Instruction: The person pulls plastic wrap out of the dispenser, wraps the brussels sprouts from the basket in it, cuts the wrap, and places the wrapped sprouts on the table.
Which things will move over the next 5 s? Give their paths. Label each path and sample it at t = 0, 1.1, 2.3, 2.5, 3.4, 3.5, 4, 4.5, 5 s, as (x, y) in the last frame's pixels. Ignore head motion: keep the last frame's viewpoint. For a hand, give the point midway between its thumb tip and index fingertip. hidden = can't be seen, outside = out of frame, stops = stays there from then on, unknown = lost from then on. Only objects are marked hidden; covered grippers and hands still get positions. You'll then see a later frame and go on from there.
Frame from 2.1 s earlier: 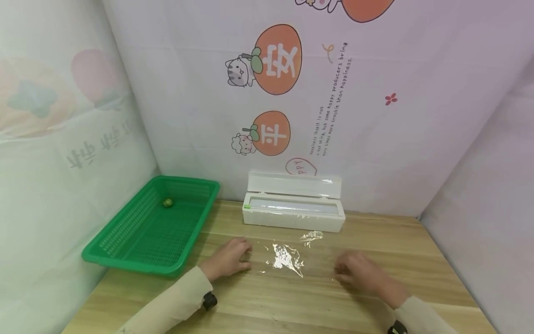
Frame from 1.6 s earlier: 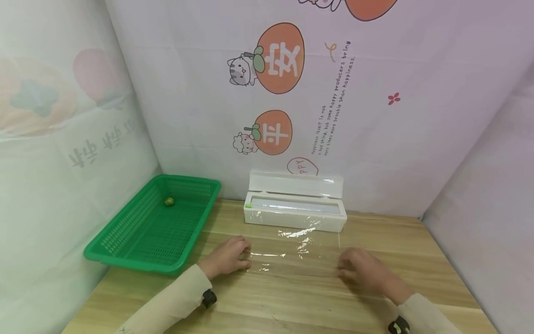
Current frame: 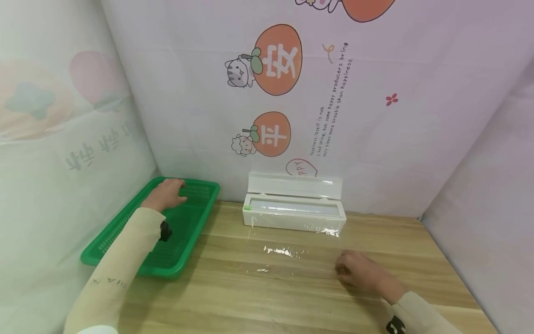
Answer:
green brussels sprout: hidden hidden (198, 185) (213, 189) (278, 240) (282, 242) (295, 255) stops
left hand: (192, 193) (174, 210) (205, 191) (219, 194) (285, 244) (288, 246) (299, 260) (298, 260) (278, 253)

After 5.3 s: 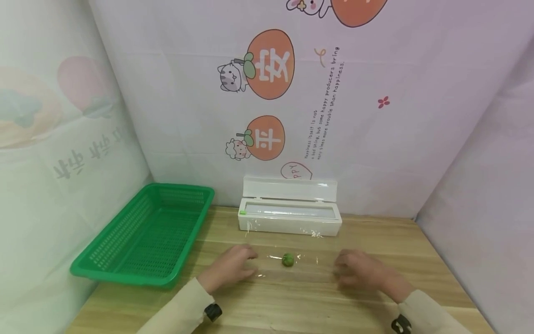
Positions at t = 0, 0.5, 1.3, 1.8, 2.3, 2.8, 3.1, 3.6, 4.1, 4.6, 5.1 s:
left hand: (261, 265) (251, 281) (251, 276) (250, 262) (252, 251) (251, 252) (252, 249) (281, 260) (289, 260) (289, 260) (288, 255)
right hand: (342, 278) (339, 287) (342, 282) (343, 267) (339, 259) (337, 259) (338, 258) (319, 254) (298, 262) (296, 260) (295, 257)

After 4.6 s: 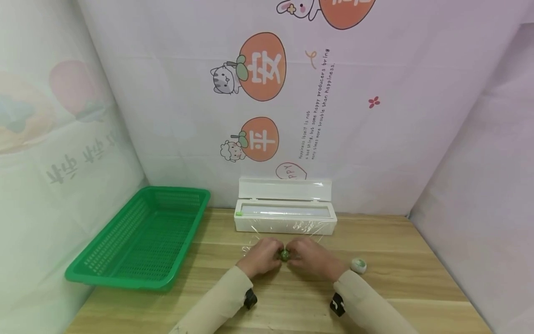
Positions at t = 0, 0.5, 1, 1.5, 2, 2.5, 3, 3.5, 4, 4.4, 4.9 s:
green brussels sprout: (285, 255) (283, 251) (284, 249) (285, 247) (284, 244) (285, 242) (284, 240) stops
clear plastic wrap sheet: (285, 249) (284, 246) (283, 243) (284, 242) (285, 241) (285, 240) (285, 237) (285, 235) (268, 236) stops
left hand: (286, 259) (285, 255) (290, 251) (288, 249) (286, 246) (288, 244) (287, 241) (287, 239) (264, 225) (249, 213) (249, 212)
right hand: (292, 259) (291, 256) (290, 253) (292, 248) (289, 247) (290, 244) (292, 241) (287, 241) (290, 241) (286, 233) (269, 225)

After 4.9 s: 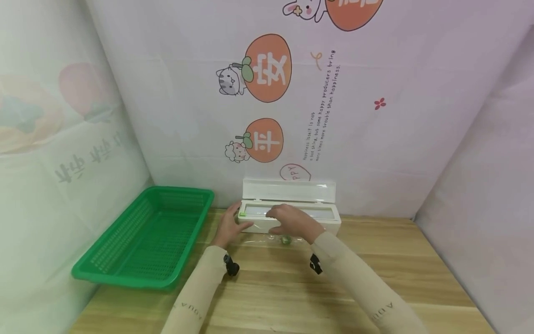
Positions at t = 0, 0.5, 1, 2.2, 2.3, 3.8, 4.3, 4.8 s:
green slide cutter of the wrap dispenser: (242, 214) (242, 214) (242, 214) (242, 216) (242, 216) (264, 216) (295, 217) (334, 218)
right hand: (273, 226) (256, 216) (248, 214) (251, 215) (252, 215) (272, 218) (301, 220) (338, 220)

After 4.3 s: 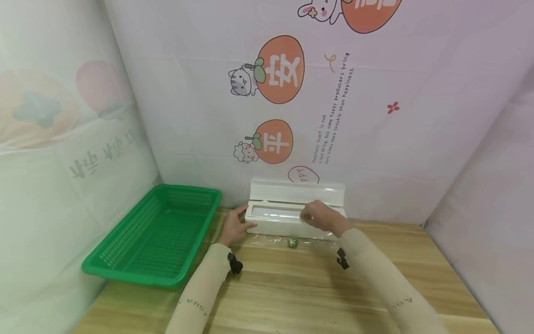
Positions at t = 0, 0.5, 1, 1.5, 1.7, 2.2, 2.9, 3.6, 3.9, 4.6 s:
green brussels sprout: (293, 243) (293, 243) (293, 243) (293, 243) (293, 243) (293, 243) (293, 247) (292, 268) (290, 265) (294, 260)
clear plastic wrap sheet: (293, 242) (293, 242) (293, 242) (293, 242) (293, 242) (302, 243) (301, 248) (297, 267) (299, 272) (303, 269)
green slide cutter of the wrap dispenser: (303, 219) (343, 222) stops
left hand: (257, 214) (258, 215) (253, 216) (272, 231) (285, 239) (297, 242) (299, 248) (293, 269) (295, 267) (298, 260)
right hand: (309, 222) (347, 224) (350, 221) (322, 235) (312, 241) (299, 243) (298, 248) (297, 271) (298, 268) (299, 263)

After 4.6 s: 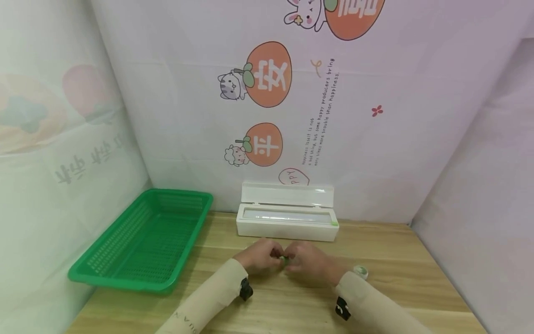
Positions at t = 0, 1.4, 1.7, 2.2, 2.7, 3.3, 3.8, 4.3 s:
green brussels sprout: (285, 261) (284, 250) (285, 248) (282, 262) (281, 262) (268, 248) (264, 245) (265, 243)
clear plastic wrap sheet: (285, 261) (284, 250) (285, 248) (282, 262) (283, 262) (276, 248) (272, 243) (273, 242)
left hand: (289, 261) (289, 250) (291, 249) (287, 264) (285, 266) (274, 252) (270, 248) (271, 246)
right hand: (290, 263) (288, 253) (288, 251) (290, 263) (295, 257) (312, 238) stops

